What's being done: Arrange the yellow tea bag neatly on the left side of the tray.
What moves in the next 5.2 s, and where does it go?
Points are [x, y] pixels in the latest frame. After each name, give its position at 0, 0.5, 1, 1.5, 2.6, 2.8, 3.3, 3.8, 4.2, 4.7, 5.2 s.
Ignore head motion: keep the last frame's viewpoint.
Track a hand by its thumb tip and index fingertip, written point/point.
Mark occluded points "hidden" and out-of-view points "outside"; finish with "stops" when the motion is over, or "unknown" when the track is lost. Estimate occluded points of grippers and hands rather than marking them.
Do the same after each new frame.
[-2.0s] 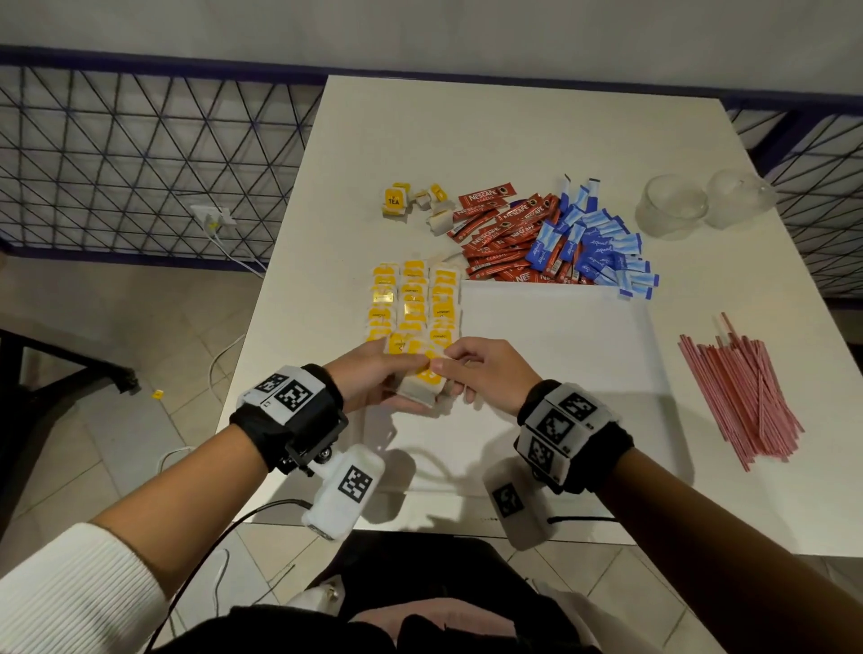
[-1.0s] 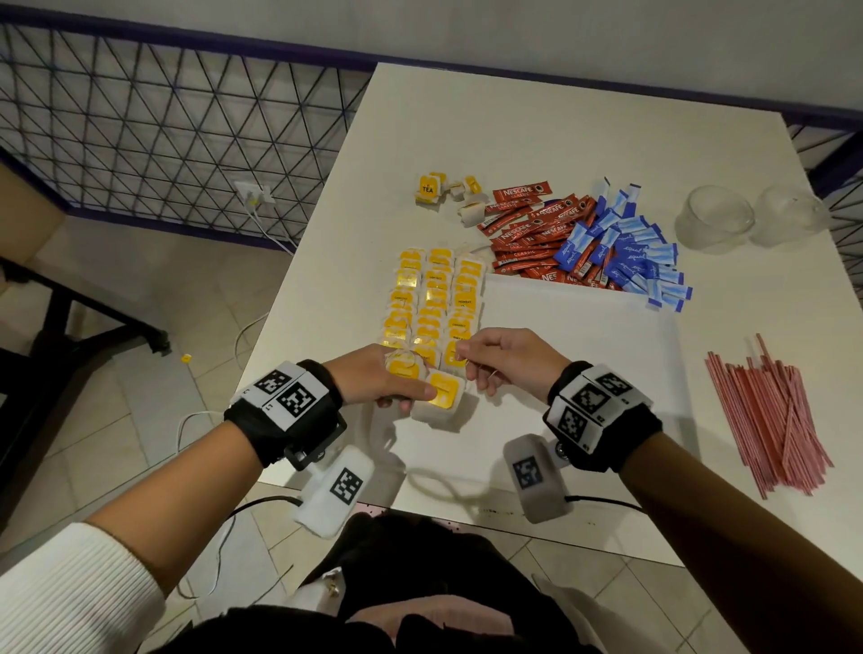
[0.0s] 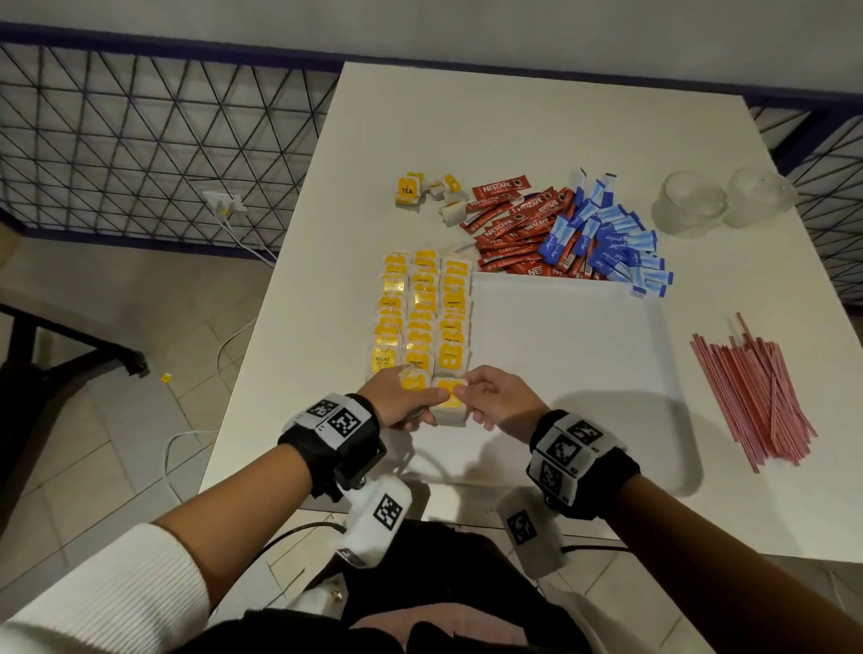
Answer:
yellow tea bag: [449, 399] [451, 372] [448, 376] [449, 370] hidden hidden hidden hidden [459, 365] [456, 368] [453, 372]
yellow tea bag: [413, 379] [403, 373] [411, 369] [413, 366] [387, 354] [376, 366] [373, 375] [383, 391] [379, 382] stops
yellow tea bag: hidden hidden hidden hidden [358, 338] [342, 374] [330, 396] hidden hidden hidden hidden
left hand: [448, 391]/[436, 393] [416, 385]/[407, 368] [426, 385]/[410, 356] [430, 378]/[415, 351] [387, 346]/[397, 354] [373, 346]/[372, 350] [363, 364]/[369, 367] [364, 411]/[369, 426] [366, 400]/[360, 409] [387, 391]/[356, 387] [381, 377]/[355, 377]
right hand: [453, 384]/[458, 390] [454, 361]/[460, 362] [450, 405]/[455, 389] [445, 388]/[450, 381] [384, 339]/[394, 337] [377, 355]/[389, 356] [372, 369]/[378, 368] [377, 380]/[392, 379] [375, 365]/[393, 370] [377, 365]/[390, 360] [445, 382]/[469, 370]

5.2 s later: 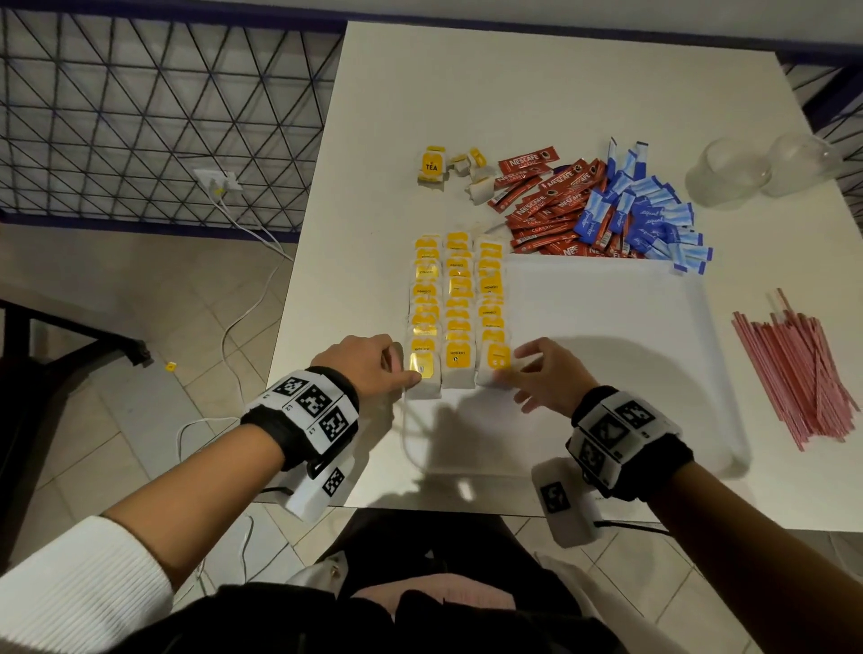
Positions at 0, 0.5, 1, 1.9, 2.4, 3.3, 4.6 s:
yellow tea bag: hidden hidden [405, 380] [444, 359] [458, 386] [457, 374] [458, 372]
left hand: [422, 369]/[395, 371] [437, 391]/[402, 384] [418, 273]/[444, 331] [448, 328]/[459, 337] [446, 392]/[444, 394] [423, 381]/[406, 376] [418, 240]/[409, 238]
right hand: [488, 372]/[511, 358] [496, 361]/[510, 360] [431, 367]/[445, 346] [445, 347]/[457, 351] [449, 365]/[464, 375] [453, 355]/[465, 362] [477, 231]/[479, 226]

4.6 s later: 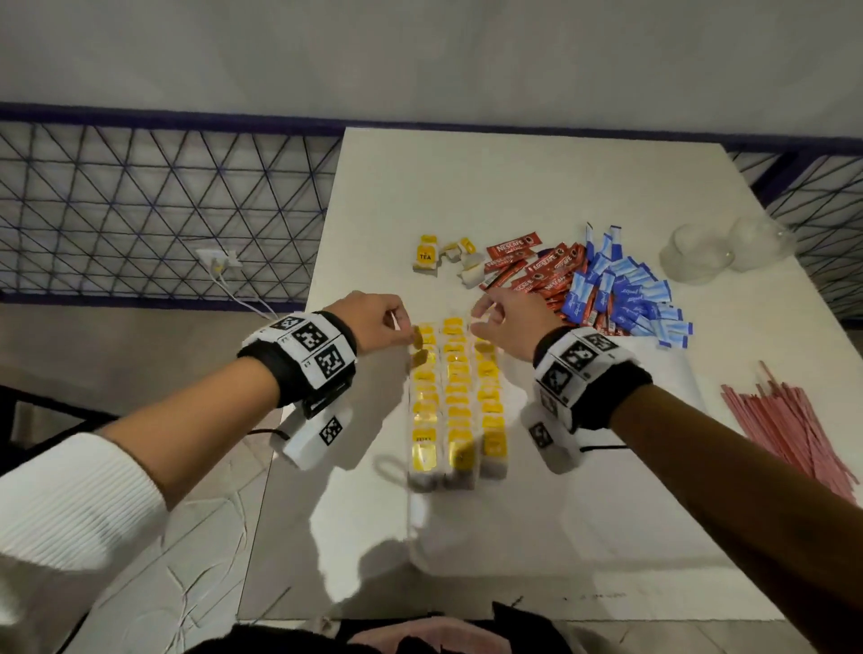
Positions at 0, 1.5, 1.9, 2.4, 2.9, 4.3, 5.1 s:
bunch of yellow tea bags: [426, 253] [395, 256] [377, 280] [379, 369] [389, 407] [431, 469] [457, 473]
loose yellow tea bags: [460, 249] [453, 257] [443, 249] [417, 351] hidden hidden hidden
yellow tea bag: hidden hidden hidden hidden hidden [448, 451] [475, 441]
left hand: [417, 333]/[408, 331] [407, 262]/[408, 257] [397, 279]/[402, 261] [398, 352]/[404, 344] [403, 385]/[404, 363] [442, 454]/[437, 450] [479, 447]/[465, 444]
right hand: [472, 322]/[473, 316] [452, 260]/[452, 255] [432, 256]/[434, 245] [402, 376]/[406, 327] [419, 412]/[435, 399] [471, 422]/[468, 436] [476, 459]/[462, 447]

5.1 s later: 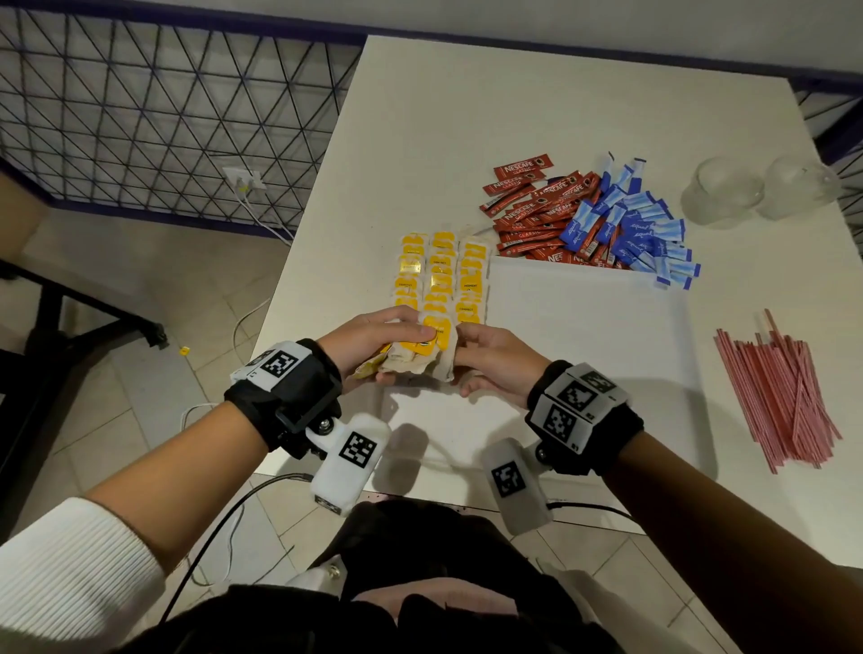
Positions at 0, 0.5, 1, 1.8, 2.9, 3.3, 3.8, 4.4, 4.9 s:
bunch of yellow tea bags: [409, 356] [423, 413] [404, 417] [372, 381] [381, 348] [377, 370] [346, 406] [417, 398] [366, 408]
yellow tea bag: [437, 337] [451, 394] [459, 374] [461, 371] hidden hidden hidden hidden [456, 365]
yellow tea bag: hidden hidden hidden hidden hidden [413, 373] [422, 414] [423, 409] [423, 406]
left hand: [434, 337]/[423, 335] [462, 394]/[446, 389] [430, 391]/[437, 379] [399, 360]/[406, 362] [410, 286]/[425, 344] [398, 310]/[407, 348] [393, 362]/[390, 370] [447, 416]/[410, 419] [375, 416]/[355, 418]
right hand: [438, 357]/[428, 348] [447, 376]/[451, 381] [459, 349]/[459, 356] [447, 399]/[459, 388] [400, 314]/[415, 331] [391, 343]/[405, 338] [413, 342]/[403, 326] [459, 379]/[445, 371] [432, 401]/[433, 413]

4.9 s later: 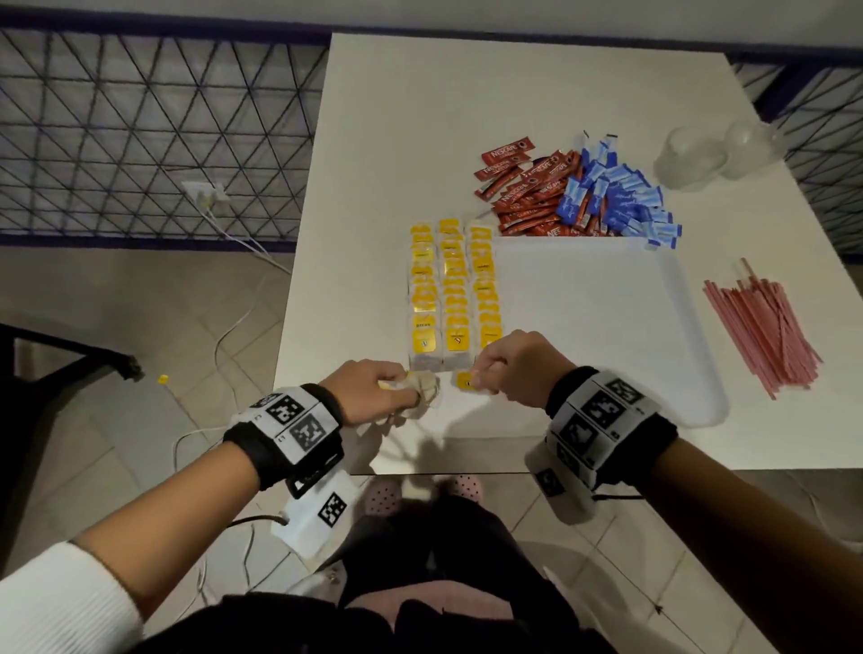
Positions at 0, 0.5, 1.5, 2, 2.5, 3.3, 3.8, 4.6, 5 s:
bunch of yellow tea bags: [413, 392] [351, 369] [361, 351] [367, 347] [394, 360] [404, 356] [411, 362] [420, 363] [420, 382]
yellow tea bag: [468, 382] [425, 362] [424, 355] [423, 353] hidden hidden hidden hidden hidden
yellow tea bag: hidden hidden hidden hidden [439, 332] [461, 339] [461, 338] [467, 347] [468, 359]
left hand: [423, 398]/[403, 404] [356, 374]/[348, 387] [363, 352]/[353, 367] [373, 350]/[368, 362] [444, 339]/[432, 362] [459, 336]/[456, 339] [458, 337]/[460, 322] [470, 334]/[469, 346] [465, 351]/[460, 361]
right hand: [473, 377]/[476, 388] [428, 343]/[429, 342] [432, 362]/[425, 359] [420, 354]/[421, 345] [448, 326]/[451, 329] [461, 317]/[447, 304] [455, 342]/[453, 352] [471, 368]/[479, 354] [468, 351]/[478, 338]

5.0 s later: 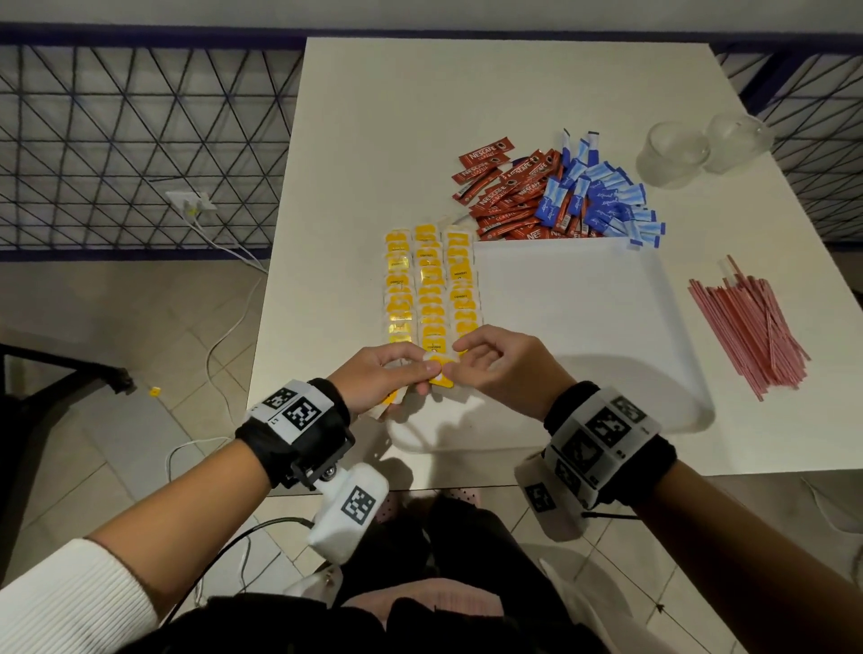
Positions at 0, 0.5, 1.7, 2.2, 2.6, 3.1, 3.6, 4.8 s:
bunch of yellow tea bags: [391, 398] [387, 417] [389, 357] [382, 367] [414, 395] [421, 407] [427, 417] [421, 373]
yellow tea bag: [441, 372] [438, 398] hidden hidden hidden hidden [436, 366] hidden
yellow tea bag: hidden hidden [407, 365] [427, 367] [447, 379] [460, 387] [473, 385] hidden
left hand: [438, 364]/[432, 375] [430, 397]/[424, 404] [411, 323]/[425, 337] [410, 349]/[390, 338] [454, 385]/[458, 364] [463, 373]/[462, 382] [464, 400]/[462, 409] [421, 318]/[448, 358]
right hand: [440, 365]/[451, 350] [436, 382]/[446, 390] [392, 368]/[413, 363] [435, 357]/[455, 362] [439, 355]/[458, 371] [464, 383]/[464, 371] [476, 387]/[486, 379] [420, 379]/[425, 357]

